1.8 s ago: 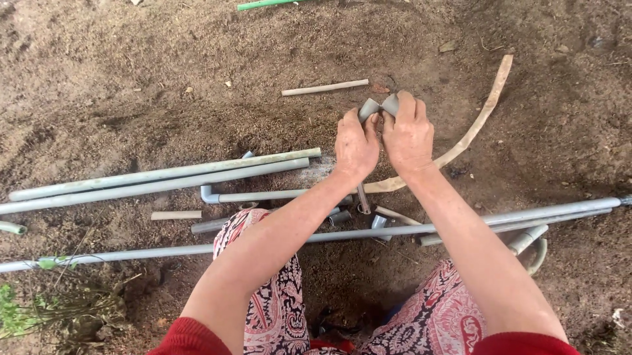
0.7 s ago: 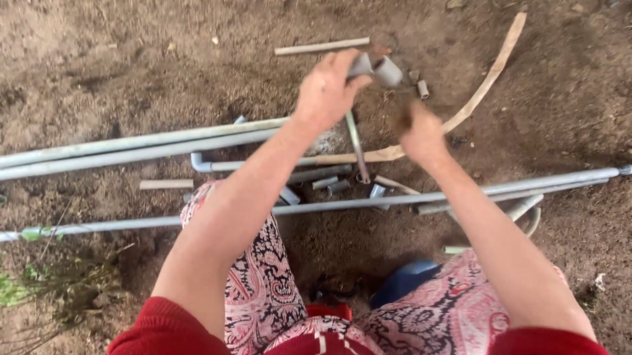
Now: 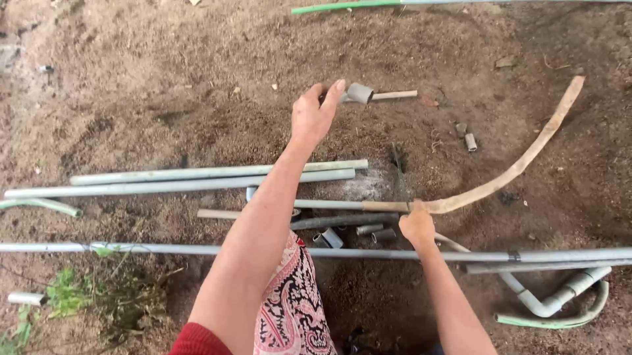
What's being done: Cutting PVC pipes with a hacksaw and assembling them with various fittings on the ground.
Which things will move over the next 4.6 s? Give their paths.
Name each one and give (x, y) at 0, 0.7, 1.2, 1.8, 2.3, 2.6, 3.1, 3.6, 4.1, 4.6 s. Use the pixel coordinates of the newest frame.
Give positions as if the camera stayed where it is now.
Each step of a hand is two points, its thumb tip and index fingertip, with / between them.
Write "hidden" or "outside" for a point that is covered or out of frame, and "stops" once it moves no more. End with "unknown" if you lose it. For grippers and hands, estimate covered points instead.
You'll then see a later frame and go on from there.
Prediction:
short grey PVC pipe piece: (334, 96) (331, 94) (335, 90) (352, 97) (357, 103) (355, 102) (352, 100) (354, 96) stops
small grey PVC pipe offcut: (359, 94) (356, 93) (358, 90) (376, 100) (383, 107) (377, 103) (373, 100) (377, 96) stops
hacksaw blade: (401, 177) (344, 140) (346, 146) (356, 126) (362, 126) (357, 143) (351, 131) (354, 127) (354, 107) (357, 97)
left hand: (345, 84)/(338, 93) (330, 81)/(327, 98) (329, 79)/(331, 99) (352, 86)/(347, 101) (354, 89)/(357, 107) (350, 88)/(354, 101) (344, 84)/(347, 101) (355, 83)/(354, 94) (356, 82)/(349, 90) (358, 86)/(356, 95)
right hand: (407, 216)/(415, 205) (362, 214)/(367, 194) (364, 216)/(371, 195) (366, 194)/(366, 176) (362, 178)/(370, 160) (360, 194)/(365, 175) (360, 202)/(361, 181) (362, 198)/(366, 180) (370, 174)/(367, 157) (370, 171)/(370, 151)

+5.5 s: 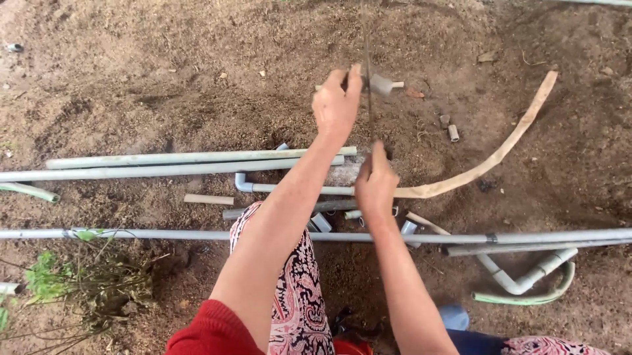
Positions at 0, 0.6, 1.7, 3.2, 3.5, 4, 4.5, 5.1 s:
short grey PVC pipe piece: (359, 83) (371, 95) (378, 113) (360, 75) (367, 82) (353, 79) (372, 103) (373, 92)
small grey PVC pipe offcut: (381, 85) (393, 99) (401, 121) (384, 75) (391, 84) (375, 80) (393, 112) (395, 97)
hacksaw blade: (369, 89) (380, 90) (393, 117) (373, 112) (378, 86) (362, 105) (383, 93) (384, 84)
left hand: (361, 71)/(355, 82) (367, 80)/(366, 90) (385, 122)/(383, 112) (360, 65)/(361, 82) (364, 73)/(367, 86) (347, 70)/(349, 77) (372, 89)/(372, 96) (373, 87)/(372, 90)
right hand: (368, 159)/(369, 139) (370, 170)/(375, 151) (379, 183)/(371, 186) (375, 187)/(373, 183) (380, 164)/(377, 159) (366, 178)/(361, 171) (373, 167)/(374, 159) (376, 159)/(379, 146)

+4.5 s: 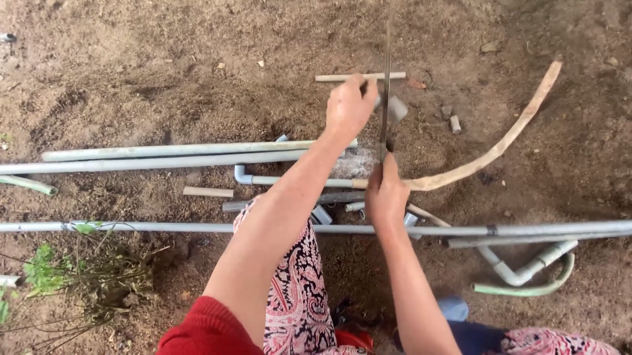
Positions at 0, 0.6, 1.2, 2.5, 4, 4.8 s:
short grey PVC pipe piece: (374, 100) (376, 88) (355, 73) (379, 98) (373, 85) (344, 70)
small grey PVC pipe offcut: (396, 108) (399, 93) (376, 73) (400, 105) (398, 87) (370, 65)
hacksaw blade: (386, 89) (389, 80) (364, 104) (389, 91) (383, 83) (362, 94)
left hand: (374, 85)/(374, 92) (376, 83)/(375, 86) (348, 65)/(349, 68) (379, 87)/(372, 89) (371, 75)/(373, 83) (342, 61)/(346, 73)
right hand: (375, 165)/(377, 157) (379, 156)/(381, 144) (368, 177)/(364, 175) (381, 164)/(381, 154) (388, 159)/(384, 150) (375, 167)/(374, 153)

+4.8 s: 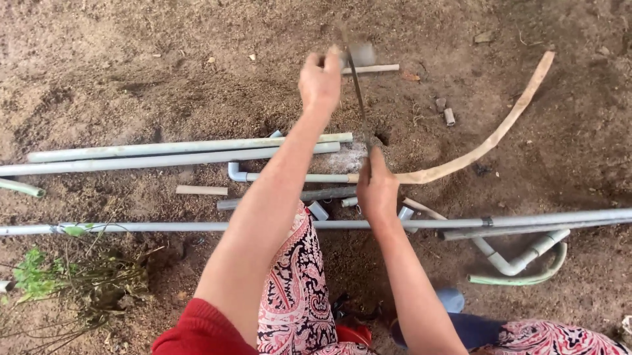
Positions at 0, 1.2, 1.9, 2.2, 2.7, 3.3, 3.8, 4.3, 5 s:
short grey PVC pipe piece: (336, 59) (353, 75) (396, 107) (412, 129) (414, 149) (426, 154) (439, 135) (433, 151) (453, 131)
small grey PVC pipe offcut: (362, 54) (378, 76) (419, 123) (436, 148) (427, 161) (440, 149) (451, 138) (444, 151) (468, 128)
hacksaw blade: (355, 84) (403, 133) (435, 187) stops
left hand: (334, 50)/(338, 62) (355, 62)/(350, 70) (400, 102)/(402, 98) (419, 133)/(429, 128) (423, 158)/(425, 147) (433, 166)/(422, 153) (449, 152)/(431, 133) (445, 166)/(429, 154) (480, 145)/(455, 137)
right hand: (369, 159)/(368, 145) (400, 183)/(405, 176) (447, 155)/(453, 133) (423, 169)/(427, 139) (426, 174)/(434, 161) (433, 166)/(439, 164) (444, 146)/(455, 140) (444, 147)/(446, 139) (473, 125)/(466, 128)

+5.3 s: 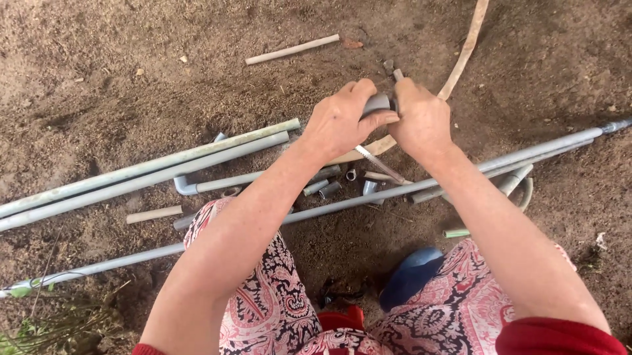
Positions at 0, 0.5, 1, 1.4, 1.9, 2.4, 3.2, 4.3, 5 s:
short grey PVC pipe piece: (374, 105) (371, 116) (331, 69) (252, 119) (273, 124) (268, 177) (279, 250) hidden (459, 258)
small grey PVC pipe offcut: (394, 104) (402, 122) (402, 77) (348, 81) (342, 107) (332, 153) (346, 211) (449, 258) (430, 259)
left hand: (392, 117)/(372, 102) (384, 100)/(382, 113) (331, 66)/(352, 90) (277, 137)/(264, 110) (280, 123)/(274, 111) (266, 154)/(259, 147) (270, 224)/(271, 208) (295, 206)/(294, 208) (288, 206)/(288, 210)
right hand: (393, 110)/(400, 103) (370, 146)/(375, 130) (354, 105)/(357, 94) (340, 101)/(354, 81) (342, 124)/(344, 114) (331, 165)/(333, 156) (347, 218)/(346, 209) (440, 256)/(434, 232) (487, 213)/(505, 218)

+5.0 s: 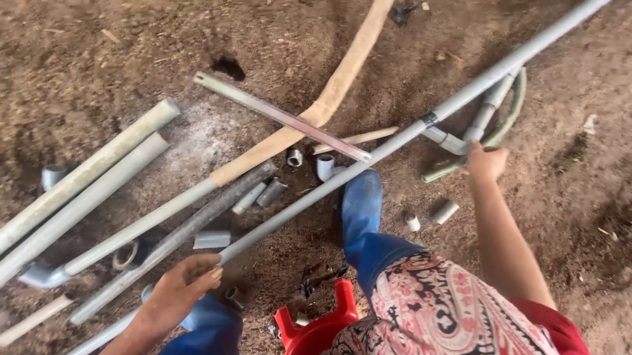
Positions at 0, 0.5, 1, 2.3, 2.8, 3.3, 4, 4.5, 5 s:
wide grey PVC pipe: (79, 205) (79, 205) (79, 205) (79, 205) (79, 205) (79, 205) (82, 218) (64, 261) (52, 288)
stained greenish-white PVC pipe: (87, 173) (87, 173) (87, 173) (87, 173) (87, 173) (87, 173) (99, 177) (102, 194) (91, 207)
dirty grey medium-length PVC pipe: hidden (485, 101) (514, 137) (477, 137) hidden hidden hidden hidden hidden
left hand: (218, 273)/(223, 263) (225, 271)/(228, 260) (226, 266)/(226, 254) (233, 263)/(230, 252) (221, 240)/(211, 227) (47, 224)/(19, 203) outside outside outside
right hand: (477, 153)/(499, 151) (452, 112)/(458, 109) (474, 140)/(480, 141) (480, 165)/(498, 163) unknown

